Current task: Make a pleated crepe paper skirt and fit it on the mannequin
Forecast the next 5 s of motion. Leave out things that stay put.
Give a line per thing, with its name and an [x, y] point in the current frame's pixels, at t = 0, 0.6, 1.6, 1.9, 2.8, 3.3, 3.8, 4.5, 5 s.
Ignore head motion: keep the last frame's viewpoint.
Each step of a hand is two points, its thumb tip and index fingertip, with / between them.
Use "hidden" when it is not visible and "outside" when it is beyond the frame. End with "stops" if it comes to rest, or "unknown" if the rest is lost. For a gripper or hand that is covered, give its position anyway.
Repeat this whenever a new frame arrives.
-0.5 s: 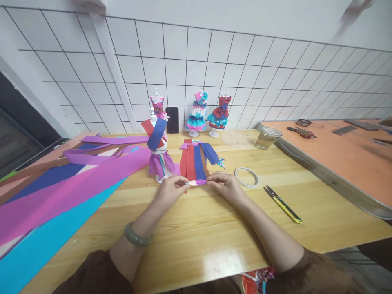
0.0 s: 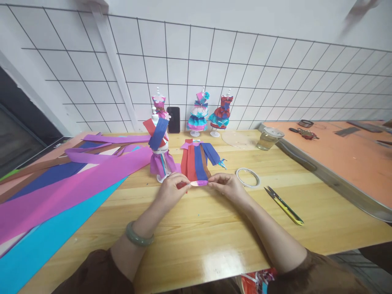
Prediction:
multicolored striped crepe paper strip: [196, 167] [195, 167] [194, 168] [195, 169] [196, 169] [196, 169] [195, 170] [194, 176] [195, 175]
left hand: [190, 185]/[191, 187] [190, 186]/[191, 186] [192, 186]/[191, 182] [192, 185]/[189, 184] [193, 185]/[190, 185] [193, 187]/[190, 186] [191, 187]/[187, 181] [190, 184]/[187, 177] [195, 184]/[195, 183]

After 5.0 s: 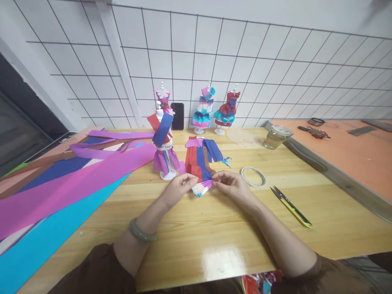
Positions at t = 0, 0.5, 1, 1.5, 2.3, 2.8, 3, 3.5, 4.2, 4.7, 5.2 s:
left hand: [199, 182]/[199, 181] [199, 192]/[199, 185] [196, 186]/[197, 185] [195, 185]/[196, 187] [196, 183]/[196, 185] [199, 184]/[198, 184] [203, 191]/[197, 183] [198, 187]/[195, 183] stops

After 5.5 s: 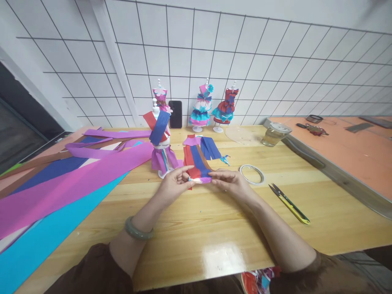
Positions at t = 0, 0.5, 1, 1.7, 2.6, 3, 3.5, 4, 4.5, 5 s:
right hand: [213, 182]/[208, 174] [213, 184]/[208, 179] [209, 192]/[205, 164] [209, 181]/[209, 164] [207, 187]/[205, 180] [208, 187]/[205, 177] [209, 184]/[205, 176] [209, 183]/[206, 182] [210, 183]/[206, 178] [210, 183]/[209, 182]

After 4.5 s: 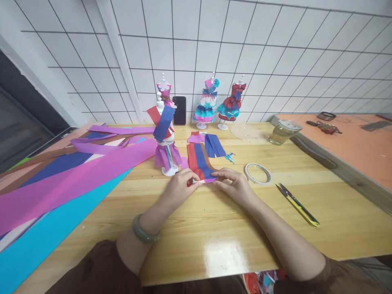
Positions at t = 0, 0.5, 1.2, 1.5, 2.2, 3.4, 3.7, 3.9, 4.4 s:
left hand: [202, 182]/[200, 183] [201, 182]/[199, 184] [202, 188]/[199, 187] [201, 186]/[198, 184] [202, 183]/[199, 183] [201, 181]/[197, 180] [201, 182]/[198, 182] [202, 182]/[199, 185] [202, 180]/[198, 173]

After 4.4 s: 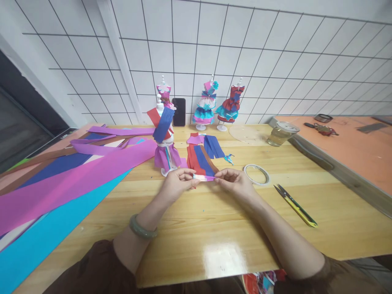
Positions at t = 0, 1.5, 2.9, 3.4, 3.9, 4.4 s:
left hand: [201, 181]/[197, 174] [204, 187]/[204, 184] [204, 184]/[203, 187] [204, 181]/[205, 181] [210, 191]/[205, 176] [206, 185]/[202, 174]
right hand: [215, 180]/[216, 178] [213, 185]/[212, 183] [215, 185]/[210, 168] stops

